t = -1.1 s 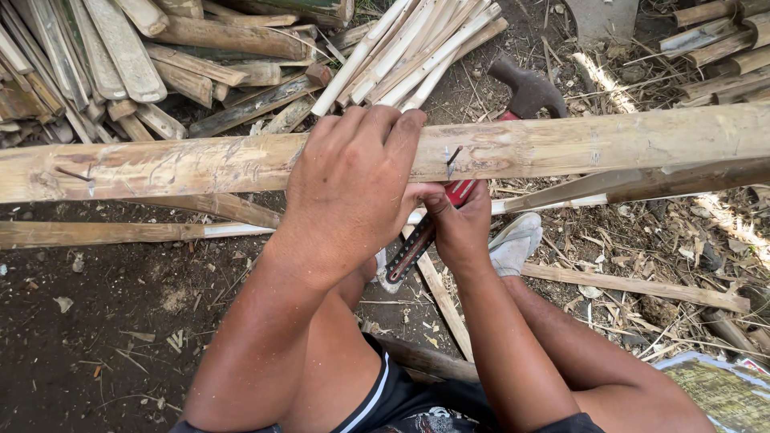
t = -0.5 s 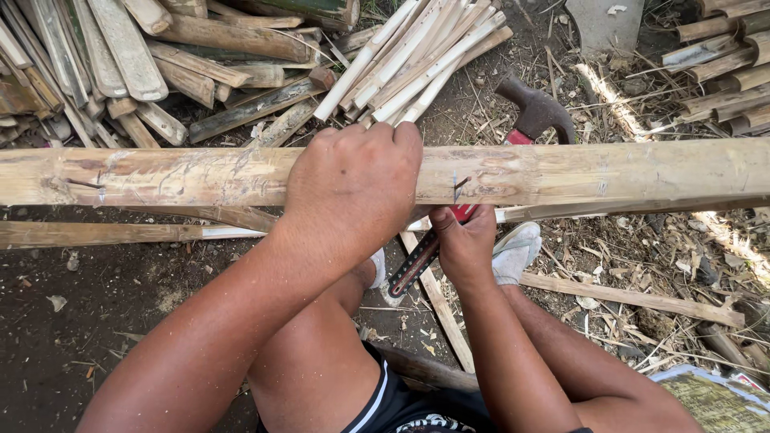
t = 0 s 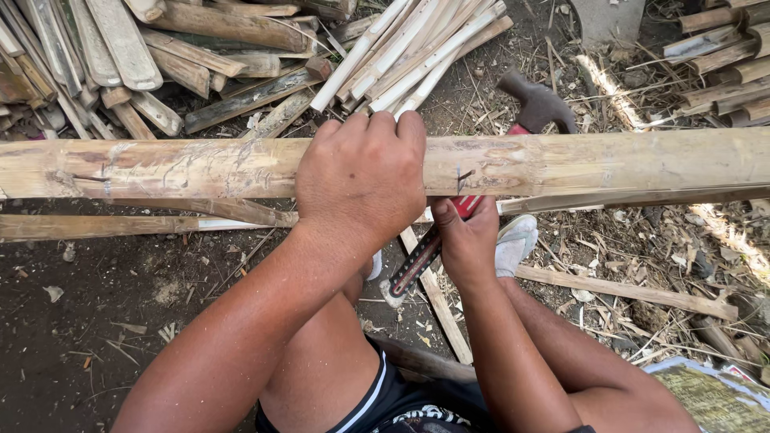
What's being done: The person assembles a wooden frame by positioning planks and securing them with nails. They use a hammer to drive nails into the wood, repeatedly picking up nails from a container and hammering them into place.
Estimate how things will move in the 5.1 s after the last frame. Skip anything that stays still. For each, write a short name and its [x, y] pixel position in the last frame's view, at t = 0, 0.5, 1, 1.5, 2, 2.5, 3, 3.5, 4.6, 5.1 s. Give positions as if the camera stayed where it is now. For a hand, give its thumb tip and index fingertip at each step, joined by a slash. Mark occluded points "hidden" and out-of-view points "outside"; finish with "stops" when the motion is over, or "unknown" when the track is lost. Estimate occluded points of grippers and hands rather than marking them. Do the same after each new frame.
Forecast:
claw hammer with red handle: [479, 190] [562, 322] [408, 273] [399, 252] [580, 115] [562, 148] [575, 151] [587, 180] [576, 195] [461, 170]
long bamboo frame with nails and cross slats: [395, 167] [393, 151] [390, 142] [386, 144] [389, 145] [391, 196] [388, 193] [390, 196] [385, 199] [389, 206]
left hand: [405, 153]/[399, 150] [406, 145]/[400, 133] [392, 144]/[392, 129] [390, 142]/[394, 128] [396, 148]/[389, 128] [414, 260]/[405, 229] [473, 197]/[478, 181] [483, 219]/[488, 198] [466, 226]/[473, 202] [468, 236]/[475, 213]
right hand: [445, 203]/[450, 185] [559, 365]/[542, 360] [422, 313]/[434, 285] [413, 288]/[425, 262] [556, 130]/[588, 115] [530, 200]/[567, 188] [533, 198]/[573, 190] [533, 210]/[560, 206] [521, 226]/[561, 232] [455, 229]/[515, 215]

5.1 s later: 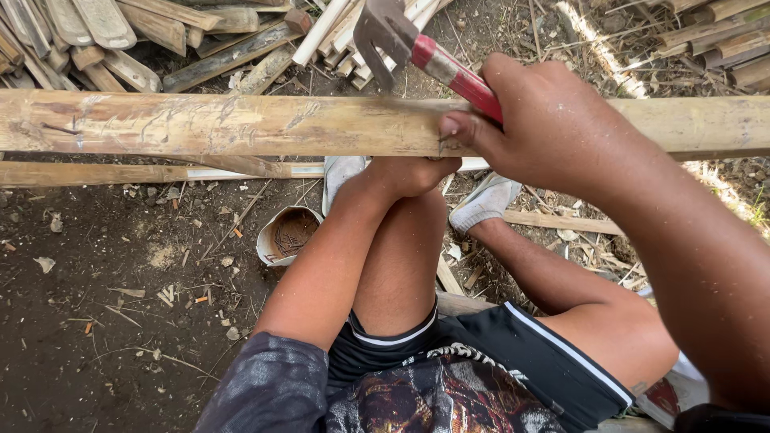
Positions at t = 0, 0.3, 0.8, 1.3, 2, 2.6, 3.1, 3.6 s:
claw hammer with red handle: [448, 70] [457, 78] [474, 83] [501, 49] [475, 63] [457, 71] [457, 62] [453, 294]
long bamboo frame with nails and cross slats: [379, 126] [386, 129] [389, 142] [387, 105] [386, 126] [387, 120] stops
left hand: [456, 159]/[463, 136] [463, 170]/[472, 141] [480, 155]/[491, 132] [467, 158]/[473, 122] [467, 161]/[472, 135] [471, 150]/[463, 124] [370, 123]/[372, 111] [393, 117]/[378, 102]
right hand: [444, 130]/[499, 113] [457, 136]/[509, 117] [464, 154]/[514, 127] [465, 109]/[515, 73] [460, 136]/[514, 105] [456, 126]/[510, 102] [457, 116]/[506, 94] [459, 319]/[466, 299]

